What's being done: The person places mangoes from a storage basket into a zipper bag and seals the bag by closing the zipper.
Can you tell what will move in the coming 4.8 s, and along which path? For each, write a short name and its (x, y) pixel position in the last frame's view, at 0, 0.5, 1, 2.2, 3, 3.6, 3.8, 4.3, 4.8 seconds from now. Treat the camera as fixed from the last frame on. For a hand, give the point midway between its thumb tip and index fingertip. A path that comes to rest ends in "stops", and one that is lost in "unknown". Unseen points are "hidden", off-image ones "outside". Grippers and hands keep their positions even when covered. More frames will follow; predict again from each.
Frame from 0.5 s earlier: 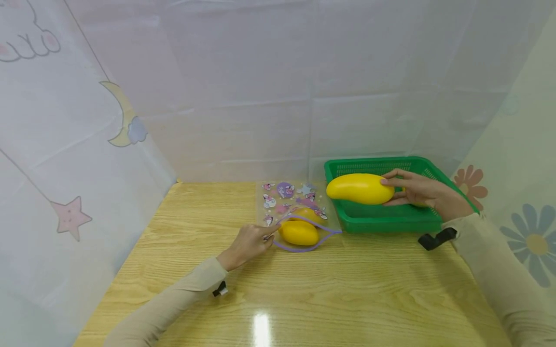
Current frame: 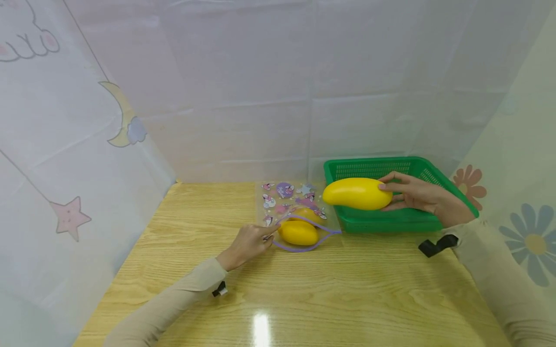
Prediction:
large elongated yellow mango: (358, 194) (354, 199) (349, 207) (337, 223) (327, 233) (322, 237) (320, 239) (318, 244) (315, 246)
right hand: (386, 187) (379, 189) (375, 199) (362, 216) (352, 226) (347, 232) (345, 235) (342, 241) (338, 243)

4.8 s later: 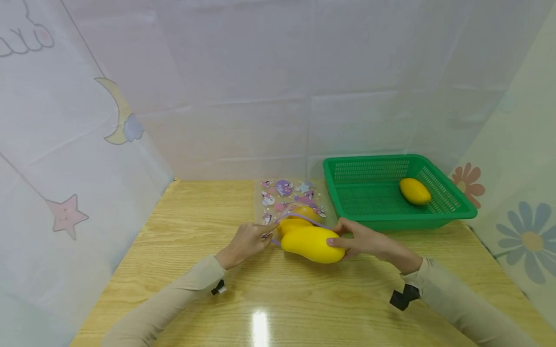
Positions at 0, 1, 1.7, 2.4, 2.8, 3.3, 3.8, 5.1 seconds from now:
large elongated yellow mango: (314, 244) (310, 244) (307, 244) (304, 239) stops
right hand: (337, 241) (335, 242) (330, 242) (327, 238) (326, 237) (324, 236) stops

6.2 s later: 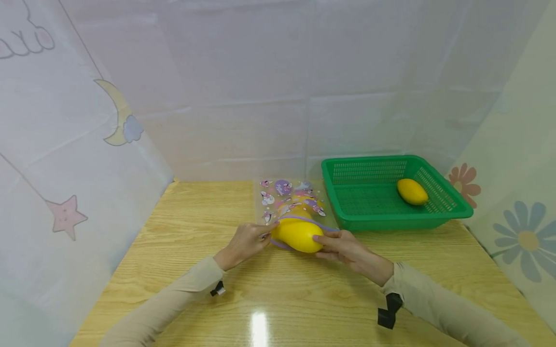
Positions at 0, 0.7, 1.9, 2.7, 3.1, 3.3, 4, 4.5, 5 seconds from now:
right hand: (322, 239) (322, 239) (326, 235) (330, 233) (330, 231) (330, 231) (329, 235) (326, 236) (328, 239)

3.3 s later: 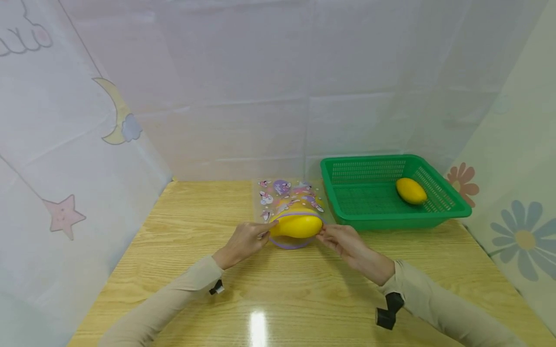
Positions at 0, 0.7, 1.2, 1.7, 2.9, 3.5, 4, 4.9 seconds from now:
right hand: (329, 231) (328, 234) (325, 235) (327, 239) (328, 230) (327, 224) (330, 219) (350, 200)

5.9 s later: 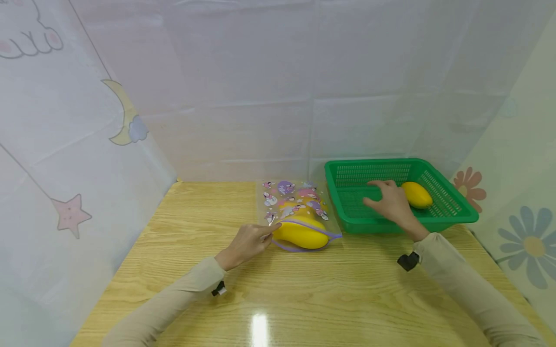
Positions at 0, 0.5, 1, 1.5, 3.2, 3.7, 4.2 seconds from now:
right hand: (373, 192) (384, 190) (393, 186) (400, 180) unknown

